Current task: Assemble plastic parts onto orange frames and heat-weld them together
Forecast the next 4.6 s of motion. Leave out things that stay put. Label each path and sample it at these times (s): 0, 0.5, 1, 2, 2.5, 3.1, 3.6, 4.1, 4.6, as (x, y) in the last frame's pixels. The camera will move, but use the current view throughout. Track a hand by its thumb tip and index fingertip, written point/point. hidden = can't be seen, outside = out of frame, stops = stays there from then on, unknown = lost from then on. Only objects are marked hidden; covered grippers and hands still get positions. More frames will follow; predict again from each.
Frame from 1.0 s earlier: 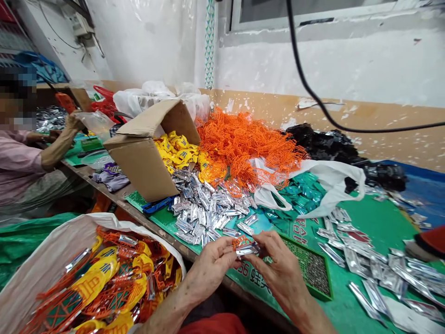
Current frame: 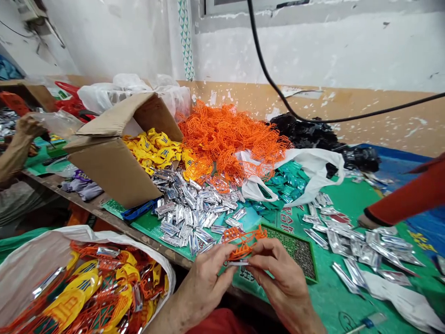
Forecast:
orange plastic lattice frame: (243, 242) (248, 250) (253, 257) (251, 259) (253, 262) (256, 261) (258, 263) (257, 263) (254, 263)
silver plastic side piece: (238, 263) (246, 272) hidden hidden hidden hidden hidden hidden hidden
left hand: (232, 267)/(244, 250) (236, 274)/(248, 261) (236, 280)/(255, 273) (237, 283)/(256, 286) (241, 287)/(260, 289) (237, 277)/(248, 273) (240, 280)/(250, 284) (243, 284)/(253, 286) (239, 278)/(252, 276)
right hand: (251, 263)/(245, 265) (262, 273)/(254, 275) (269, 282)/(267, 282) (266, 281)/(263, 280) (266, 287)/(260, 279) (274, 284)/(266, 280) (275, 289)/(266, 284) (274, 290)/(266, 285) (267, 287)/(260, 286)

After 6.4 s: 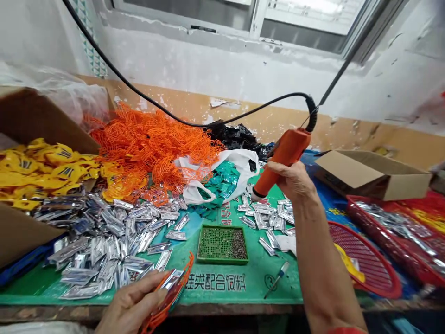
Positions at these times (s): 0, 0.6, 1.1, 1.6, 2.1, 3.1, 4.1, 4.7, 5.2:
orange plastic lattice frame: hidden (180, 291) (183, 290) (182, 290) (183, 294) (176, 302) (182, 303) (182, 296) (183, 297)
silver plastic side piece: hidden (180, 278) (184, 277) (184, 276) (185, 278) (186, 279) (188, 285) (183, 277) (184, 278)
orange corded electric screwdriver: (282, 161) (255, 193) (253, 197) (251, 199) (257, 196) (241, 199) (240, 208) (254, 197) (248, 199)
right hand: (269, 161)/(273, 153) (228, 204)/(235, 198) (227, 209)/(233, 205) (226, 211)/(232, 207) (232, 207)/(238, 192) (196, 235)/(199, 229) (194, 246)/(200, 210) (228, 208)/(234, 203) (224, 209)/(229, 209)

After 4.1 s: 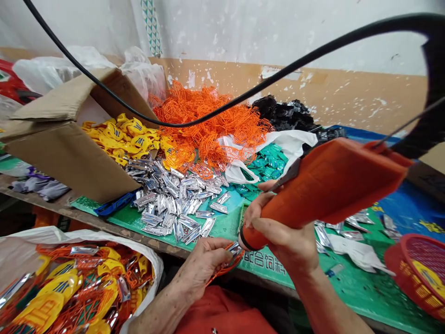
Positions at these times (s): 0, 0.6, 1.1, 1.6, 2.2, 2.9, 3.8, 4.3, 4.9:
silver plastic side piece: (234, 250) (230, 243) (230, 243) (230, 244) (232, 248) (237, 255) (234, 259) stops
orange corded electric screwdriver: (323, 188) (325, 181) (313, 183) (313, 183) (312, 183) (340, 205) (312, 204) (310, 199) (312, 205)
left hand: (238, 257)/(245, 257) (234, 247)/(239, 248) (235, 246)/(240, 248) (234, 247)/(240, 249) (236, 249)/(241, 257) (241, 252)/(246, 256) stops
right hand: (254, 218)/(261, 185) (282, 190)/(290, 186) (276, 191)/(282, 192) (277, 191)/(284, 188) (273, 191)/(280, 191) (301, 208)/(309, 191) (263, 224)/(271, 181) (262, 221)/(272, 180) (260, 226)/(271, 181)

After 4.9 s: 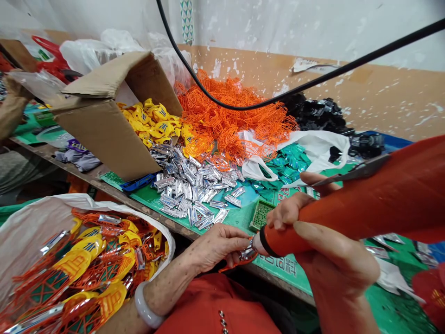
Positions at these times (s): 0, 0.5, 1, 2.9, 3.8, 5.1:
orange plastic lattice frame: (242, 260) (241, 260) (240, 259) (238, 242) (203, 215) (197, 231)
silver plastic side piece: (248, 251) (247, 253) hidden (232, 226) hidden (185, 241)
orange corded electric screwdriver: (362, 204) (362, 207) (366, 204) outside stops
left hand: (256, 244)/(260, 251) (255, 243)/(254, 254) (251, 245)/(249, 255) (233, 217)/(240, 225) (193, 202)/(198, 206) (196, 210)/(200, 207)
right hand: (293, 218)/(309, 175) (288, 224)/(305, 181) (277, 227)/(292, 187) unknown

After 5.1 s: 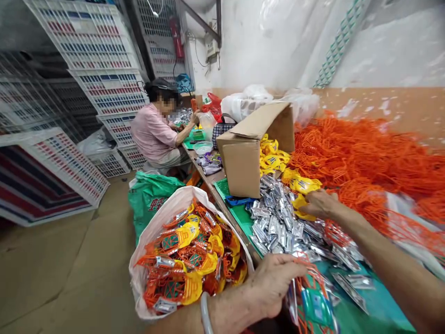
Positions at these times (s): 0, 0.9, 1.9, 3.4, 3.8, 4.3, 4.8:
orange plastic lattice frame: (313, 302) (319, 295) outside outside outside (371, 329) (373, 328)
yellow plastic hood piece: (305, 206) (336, 268) (360, 297) outside outside outside outside
left hand: (316, 274)/(322, 274) (315, 256)/(318, 260) (376, 316)/(371, 304) outside outside outside outside
right hand: (299, 199)/(301, 195) (362, 268)/(356, 273) (382, 305)/(360, 284) outside/(402, 306) outside outside outside

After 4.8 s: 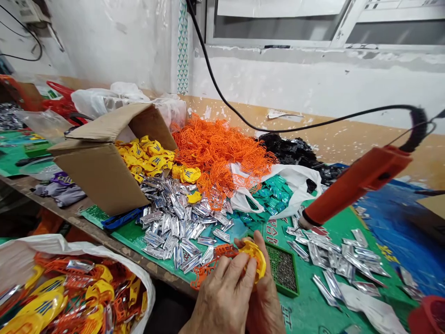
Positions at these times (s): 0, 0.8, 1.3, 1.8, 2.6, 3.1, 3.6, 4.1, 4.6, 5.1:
orange plastic lattice frame: (216, 260) (214, 259) (215, 260) (224, 299) (212, 324) (216, 328) (220, 326) (222, 322) (229, 321) (231, 322)
silver plastic side piece: hidden hidden hidden hidden (199, 307) (200, 316) (204, 316) (207, 310) (214, 310) (216, 311)
orange corded electric screwdriver: (355, 184) (355, 184) (355, 184) (355, 184) (355, 184) (355, 184) (349, 190) (338, 198) (326, 214) (321, 216)
yellow plastic hood piece: (253, 259) (251, 260) (249, 257) (229, 259) (226, 276) (229, 276) (231, 274) (232, 272) (238, 273) (240, 275)
left hand: (247, 287)/(256, 260) (245, 286)/(253, 260) (237, 289)/(253, 260) (234, 275)/(244, 278) (224, 264)/(226, 280) (230, 280)/(235, 280) (233, 278)/(237, 282) (235, 276)/(238, 283) (240, 276)/(241, 285) (242, 278)/(244, 286)
right hand: (266, 266)/(256, 235) (267, 275)/(257, 237) (259, 270)/(251, 237) (240, 256)/(231, 236) (231, 268)/(222, 255) (250, 264)/(248, 242) (338, 191)/(349, 177) (299, 200)/(306, 187) (289, 215)/(295, 212) (288, 217)/(293, 214)

